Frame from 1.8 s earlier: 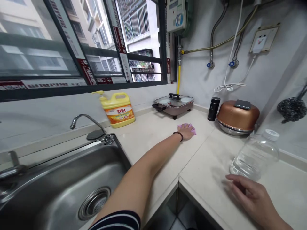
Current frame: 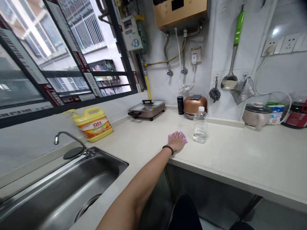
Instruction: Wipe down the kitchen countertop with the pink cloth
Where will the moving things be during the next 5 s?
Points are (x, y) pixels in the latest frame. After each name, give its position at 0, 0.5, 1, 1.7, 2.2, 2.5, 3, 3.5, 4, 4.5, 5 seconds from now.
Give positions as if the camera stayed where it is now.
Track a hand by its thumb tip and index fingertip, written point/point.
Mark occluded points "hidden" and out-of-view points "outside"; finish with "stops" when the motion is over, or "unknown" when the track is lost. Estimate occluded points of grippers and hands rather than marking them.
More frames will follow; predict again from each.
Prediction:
pink cloth: (179, 138) (177, 137) (202, 150) (244, 151) (204, 149) (180, 136) (182, 133) (183, 133) (191, 134) (198, 135) (192, 136)
left hand: (183, 140)/(181, 134) (185, 140)/(182, 134) (209, 156)/(207, 145) (254, 159)/(252, 149) (209, 156)/(210, 146) (185, 139)/(184, 134) (190, 132)/(186, 130) (190, 132)/(186, 130) (197, 135)/(195, 130) (204, 138)/(203, 132) (198, 138)/(196, 132)

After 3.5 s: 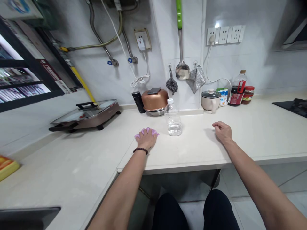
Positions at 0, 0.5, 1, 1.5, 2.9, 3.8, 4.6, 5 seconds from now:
pink cloth: (148, 135) (158, 133) (165, 132) (158, 136) (166, 143) (168, 139) (169, 122) (159, 123)
left hand: (155, 132)/(152, 130) (164, 134)/(162, 128) (171, 135)/(171, 128) (165, 136)/(163, 130) (171, 147)/(173, 139) (176, 142)/(174, 134) (174, 122)/(174, 119) (166, 122)/(164, 120)

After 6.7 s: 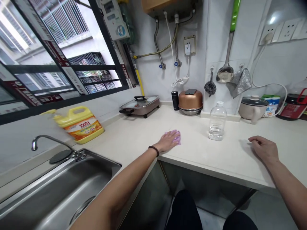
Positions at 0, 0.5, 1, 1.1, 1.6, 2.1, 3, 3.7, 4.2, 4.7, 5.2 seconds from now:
pink cloth: (174, 137) (172, 136) (189, 132) (190, 132) (190, 130) (191, 134) (197, 123) (195, 135) (191, 128) (185, 119) (181, 126)
left hand: (180, 141)/(181, 134) (179, 138)/(177, 132) (196, 135)/(195, 129) (196, 134)/(195, 128) (195, 131)/(195, 125) (197, 137)/(196, 130) (203, 124)/(202, 121) (201, 139)/(200, 131) (197, 130)/(196, 125) (191, 119)/(189, 117) (188, 127)/(186, 123)
right hand: (253, 141)/(250, 141) (251, 141)/(248, 141) (251, 141)/(248, 141) (251, 141)/(247, 141) (252, 141)/(248, 141) (250, 142)/(246, 142) stops

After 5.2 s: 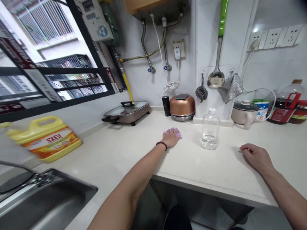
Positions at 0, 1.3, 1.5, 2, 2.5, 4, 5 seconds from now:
pink cloth: (173, 134) (172, 130) (171, 126) (171, 123) (167, 131) (168, 135) (186, 154)
left hand: (180, 136)/(178, 130) (179, 131)/(176, 126) (178, 126)/(175, 123) (176, 122)/(174, 120) (173, 131)/(171, 127) (174, 135)/(172, 131) (191, 160)/(194, 150)

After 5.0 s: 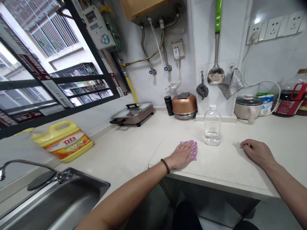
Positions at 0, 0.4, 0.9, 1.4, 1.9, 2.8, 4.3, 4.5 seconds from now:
pink cloth: (190, 150) (196, 133) (196, 133) (198, 148) (193, 138) (197, 152) (147, 143) (141, 144)
left hand: (194, 156)/(197, 146) (202, 135)/(201, 129) (203, 135)/(201, 129) (205, 153)/(204, 142) (200, 140)/(198, 133) (204, 158)/(203, 146) (153, 141)/(151, 137) (148, 141)/(144, 137)
right hand: (245, 146)/(241, 147) (245, 146)/(242, 147) (245, 145)/(242, 146) (246, 144)/(241, 144) (245, 139)/(240, 132) (245, 141)/(240, 133) (246, 142)/(245, 134) (242, 143)/(246, 133)

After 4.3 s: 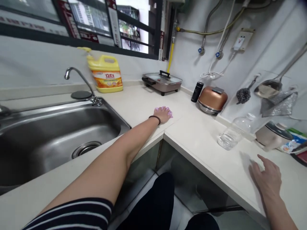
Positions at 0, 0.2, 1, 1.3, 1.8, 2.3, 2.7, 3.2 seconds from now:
pink cloth: (165, 113) (159, 111) (160, 111) (160, 111) (159, 111) (194, 126) (215, 136) (189, 112)
clear plastic bottle: (235, 133) (235, 133) (219, 127) (214, 126) (249, 142) (286, 167) stops
left hand: (171, 114)/(170, 110) (167, 112)/(164, 107) (167, 112)/(164, 107) (167, 112)/(164, 107) (167, 113)/(164, 107) (202, 132)/(201, 126) (223, 142)/(221, 135) (197, 114)/(193, 110)

